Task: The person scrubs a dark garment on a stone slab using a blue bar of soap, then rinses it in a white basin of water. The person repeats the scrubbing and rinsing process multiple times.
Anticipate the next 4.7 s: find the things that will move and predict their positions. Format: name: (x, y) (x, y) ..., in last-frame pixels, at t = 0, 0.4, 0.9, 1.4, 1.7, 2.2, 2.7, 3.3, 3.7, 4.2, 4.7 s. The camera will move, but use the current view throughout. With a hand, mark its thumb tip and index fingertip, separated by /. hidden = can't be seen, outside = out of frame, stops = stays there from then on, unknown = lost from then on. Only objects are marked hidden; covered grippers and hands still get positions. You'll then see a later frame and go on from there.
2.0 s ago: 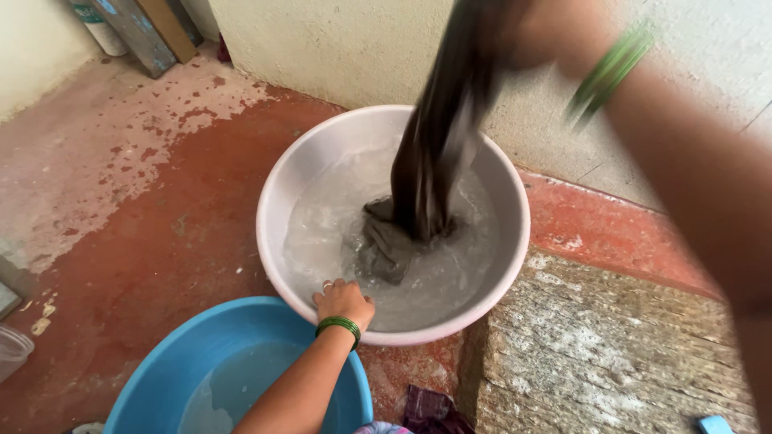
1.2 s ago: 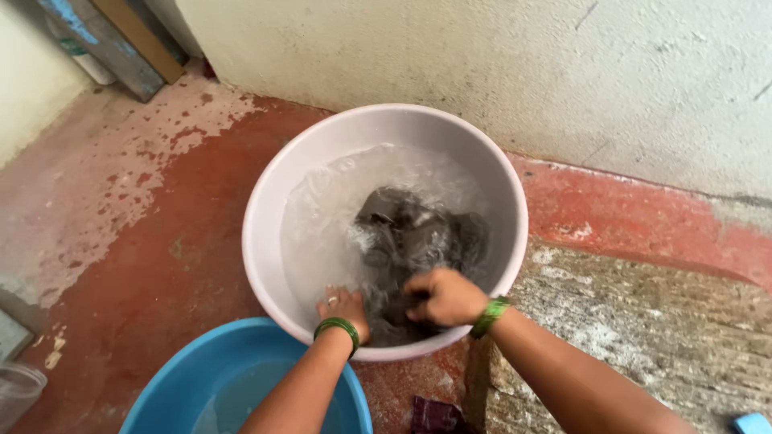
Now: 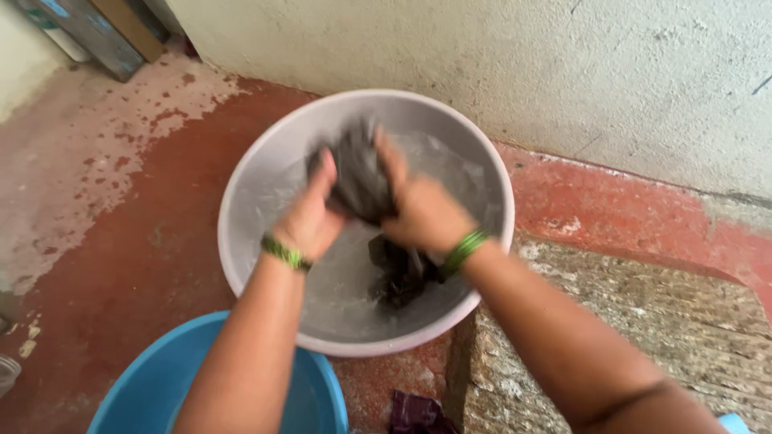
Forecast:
dark grey-brown garment: (372, 199) (398, 242) (434, 247) (400, 250) (378, 277) (378, 273) (345, 111) (394, 196) (388, 219) (340, 195) (354, 275)
left hand: (316, 169)/(351, 177) (326, 301)/(310, 297) (323, 300)/(314, 296) (327, 294)/(312, 287) (313, 307)/(309, 298) (315, 301)/(313, 294) (315, 298)/(310, 291) (310, 293)/(308, 287) (315, 292)/(310, 286) (310, 302)/(309, 294) (316, 294)/(312, 289)
right hand: (390, 231)/(389, 142) (397, 305)/(381, 287) (429, 218)/(437, 216) (398, 239)/(413, 221) (403, 238)/(385, 209) (411, 230)/(416, 227) (333, 20)/outside (432, 287)/(418, 272) (360, 315)/(359, 300) (395, 128)/(387, 70) (445, 288)/(429, 277)

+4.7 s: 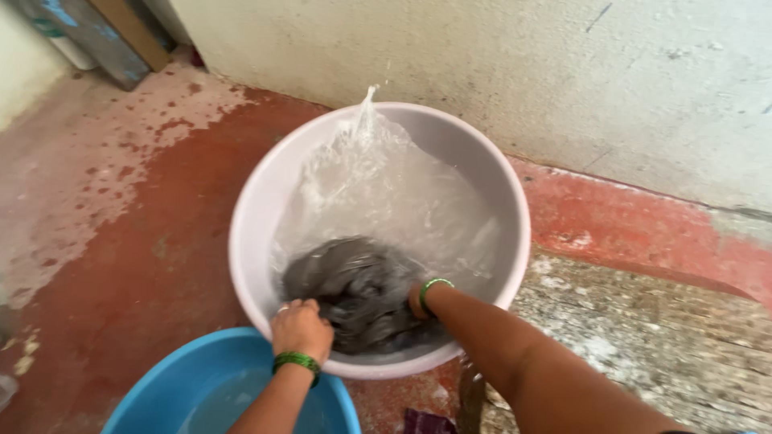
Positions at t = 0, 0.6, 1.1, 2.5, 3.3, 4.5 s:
dark grey-brown garment: (356, 293) (470, 217) (695, 349) (583, 362) (594, 412) (582, 424)
left hand: (319, 319)/(314, 312) (318, 323)/(311, 315) (341, 332)/(330, 320) (578, 397)/(552, 353) (609, 402)/(593, 372) (579, 393)/(553, 381)
right hand: (451, 309)/(434, 296) (556, 95)/(562, 46) outside (590, 345)/(592, 317) (608, 385)/(615, 365) (625, 417)/(635, 405)

